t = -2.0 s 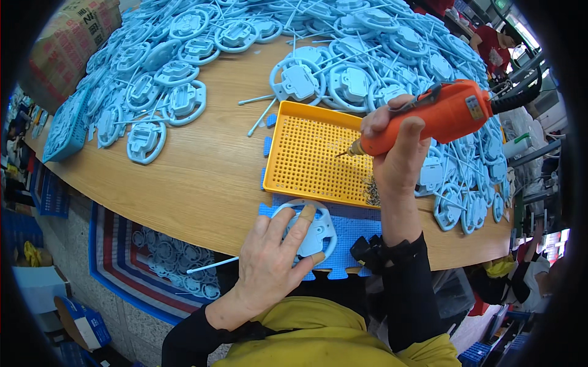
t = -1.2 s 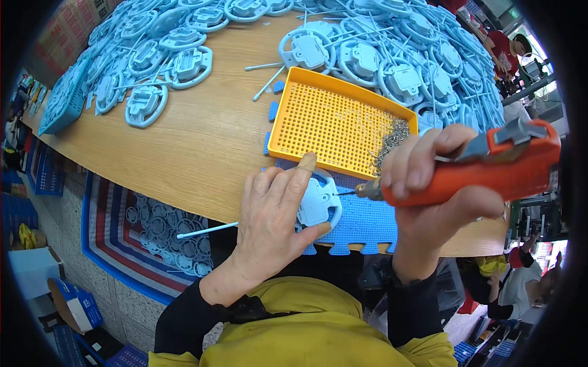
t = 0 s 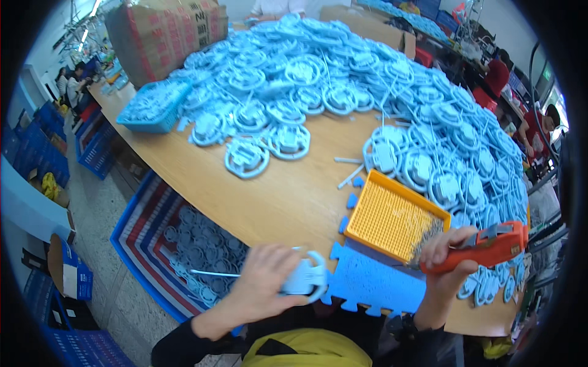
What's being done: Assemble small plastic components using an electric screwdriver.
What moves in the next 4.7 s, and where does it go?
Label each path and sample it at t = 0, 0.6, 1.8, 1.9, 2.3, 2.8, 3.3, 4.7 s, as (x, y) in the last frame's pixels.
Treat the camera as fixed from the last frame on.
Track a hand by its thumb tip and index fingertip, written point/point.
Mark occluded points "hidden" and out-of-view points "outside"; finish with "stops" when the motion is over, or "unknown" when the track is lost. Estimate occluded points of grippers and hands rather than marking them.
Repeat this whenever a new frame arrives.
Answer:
orange electric screwdriver: (476, 250) (488, 227) (495, 245) (498, 247) (471, 229) (462, 221) (457, 219) (466, 241)
light blue toy steering wheel: (340, 98) (337, 91) (341, 246) (335, 262) (359, 288) (340, 284) (351, 266) (338, 259)
left hand: (306, 295)/(310, 244) (346, 120)/(362, 96) (348, 281)/(356, 224) (343, 292)/(346, 242) (343, 315)/(352, 280) (342, 313)/(352, 284) (340, 294)/(346, 255) (341, 282)/(351, 233)
right hand: (475, 270)/(452, 236) (480, 245)/(461, 220) (505, 263)/(482, 227) (505, 268)/(481, 228) (464, 248)/(445, 213) (465, 244)/(441, 214) (456, 244)/(432, 214) (463, 265)/(435, 231)

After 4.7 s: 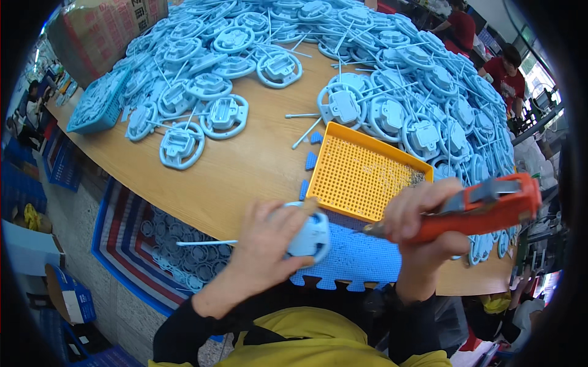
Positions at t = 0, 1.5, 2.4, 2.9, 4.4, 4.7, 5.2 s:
orange electric screwdriver: (464, 211) (476, 208) (436, 259) (424, 256) (489, 202) (485, 201) (482, 207)
light blue toy steering wheel: (301, 235) (259, 231) (248, 239) (248, 239) hidden hidden hidden
light blue toy steering wheel: (343, 106) (290, 247) (303, 237) (300, 235) hidden hidden hidden
light blue toy steering wheel: (350, 85) (350, 85) (350, 85) (350, 85) (349, 88) (303, 88) (220, 173)
light blue toy steering wheel: hidden hidden hidden hidden hidden (329, 107) (257, 202)
light blue toy steering wheel: hidden hidden hidden hidden hidden (353, 83) (277, 152)
left hand: (309, 261)/(310, 203) (313, 262)/(291, 217) (323, 254)/(304, 213) (323, 253)/(306, 211) (339, 117)/(349, 82) (291, 105)/(303, 82) (214, 219)/(215, 176)
right hand: (463, 248)/(418, 196) (479, 220)/(456, 176) (425, 306)/(400, 223) (414, 297)/(389, 230) (481, 224)/(457, 182) (483, 222)/(459, 182) (487, 230)/(463, 184)

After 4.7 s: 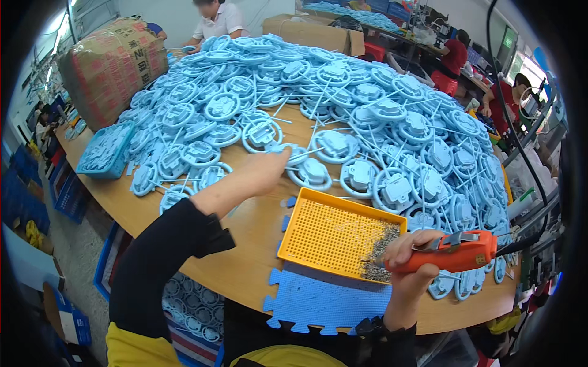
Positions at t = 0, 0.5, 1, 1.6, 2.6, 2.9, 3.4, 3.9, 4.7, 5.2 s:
orange electric screwdriver: (443, 254) (436, 262) (427, 260) (429, 251) (413, 250) (406, 248) (406, 266) (381, 299) (417, 264) (412, 221)
light blue toy steering wheel: (285, 156) (211, 234) (204, 225) stops
light blue toy steering wheel: (309, 172) (243, 259) (242, 259) (242, 259) (298, 301) (298, 300) (302, 296) (303, 297) (271, 288) (247, 285)
light blue toy steering wheel: (333, 146) (259, 218) stops
light blue toy steering wheel: (176, 199) (176, 199) (181, 180) (183, 164) stops
left hand: (274, 173)/(285, 150) (208, 270)/(208, 236) (199, 179)/(182, 147) (187, 182)/(184, 159) (296, 330)/(302, 287) (300, 325)/(299, 278) (308, 318)/(297, 268) (310, 317)/(301, 268) (276, 309)/(267, 261) (260, 228)/(265, 189)
right hand: (435, 276)/(419, 238) (437, 284)/(420, 240) (427, 282)/(412, 240) (433, 275)/(410, 228) (408, 267)/(394, 242) (403, 280)/(383, 244) (387, 283)/(392, 245) (379, 349)/(357, 285) (421, 297)/(391, 246) (403, 228)/(393, 203)

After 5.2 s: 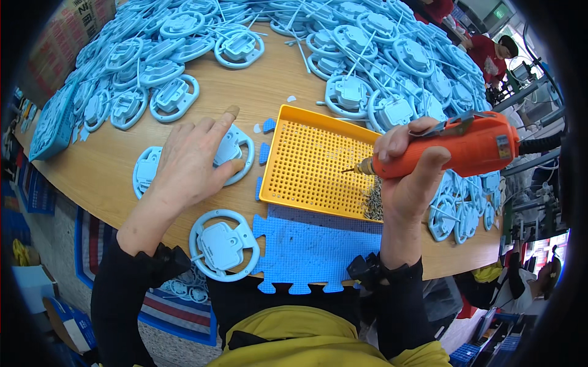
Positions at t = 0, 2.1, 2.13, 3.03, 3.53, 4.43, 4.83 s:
orange electric screwdriver: (447, 149) (431, 224) (441, 224) (400, 155) (445, 193) (416, 253) (452, 250)
light blue toy steering wheel: (154, 172) (154, 172) (154, 172) (177, 193) (276, 244) (289, 241) (207, 284)
light blue toy steering wheel: (224, 245) (205, 251) (198, 256) hidden hidden hidden hidden
light blue toy steering wheel: (223, 154) (277, 248) (269, 255) hidden hidden hidden hidden
left hand: (230, 165)/(232, 113) (294, 271)/(290, 216) (279, 278)/(273, 227) (178, 222)/(152, 163) (284, 267)/(282, 206) (300, 260)/(293, 205) (223, 296)/(202, 252)
right hand: (442, 156)/(415, 123) (437, 274)/(368, 190) (451, 279)/(384, 189) (394, 214)/(347, 149) (477, 265)/(402, 153) (383, 299)/(366, 211) (448, 286)/(407, 202)

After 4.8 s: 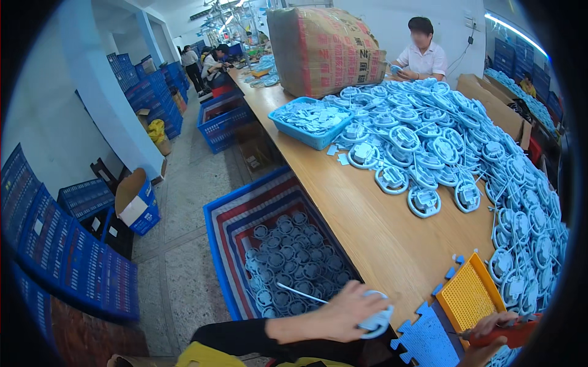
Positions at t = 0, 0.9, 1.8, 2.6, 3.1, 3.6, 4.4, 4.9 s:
orange electric screwdriver: (505, 332) (520, 322) hidden hidden hidden hidden hidden hidden
yellow perforated screw tray: (471, 298) (471, 298) (471, 298) (471, 298) (471, 298) (439, 310) (457, 307) (449, 307)
blue foam puzzle mat: (427, 341) (427, 341) (427, 341) (427, 341) (427, 341) (443, 361) (444, 352) (432, 353)
left hand: (364, 328)/(394, 295) (463, 215)/(481, 197) (505, 260)/(515, 242) unknown
right hand: (499, 342)/(500, 310) (512, 328)/(507, 313) (508, 335)/(508, 315) unknown

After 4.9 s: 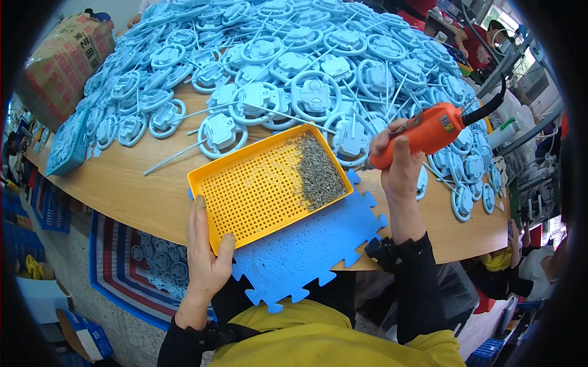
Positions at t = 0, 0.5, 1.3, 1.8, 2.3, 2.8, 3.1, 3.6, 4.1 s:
orange electric screwdriver: (420, 136) (451, 179) (430, 141) (394, 130) (381, 128) (403, 164) (290, 253) (253, 266) (375, 179)
yellow perforated screw tray: (270, 187) (297, 178) (290, 178) stops
blue foam puzzle mat: (303, 243) (302, 252) (294, 256) stops
light blue toy steering wheel: hidden hidden hidden (210, 158) (179, 206) (218, 249) (232, 250) (232, 251) (178, 285)
light blue toy steering wheel: (315, 96) (315, 96) (343, 87) (263, 123) (216, 142) (201, 159) stops
left hand: (228, 236)/(200, 201) (238, 203)/(231, 158) (350, 113)/(365, 94) (188, 98)/(202, 92) (132, 179)/(155, 171) (154, 234)/(174, 216) (174, 235)/(186, 213) (179, 237)/(190, 215) (125, 257)/(144, 244)
right hand: (402, 138)/(394, 125) (434, 181)/(429, 162) (421, 162)/(392, 127) (375, 144)/(353, 121) (359, 138)/(345, 124) (450, 192)/(378, 122) (323, 337)/(261, 230) (245, 332)/(231, 244) (391, 216)/(335, 154)

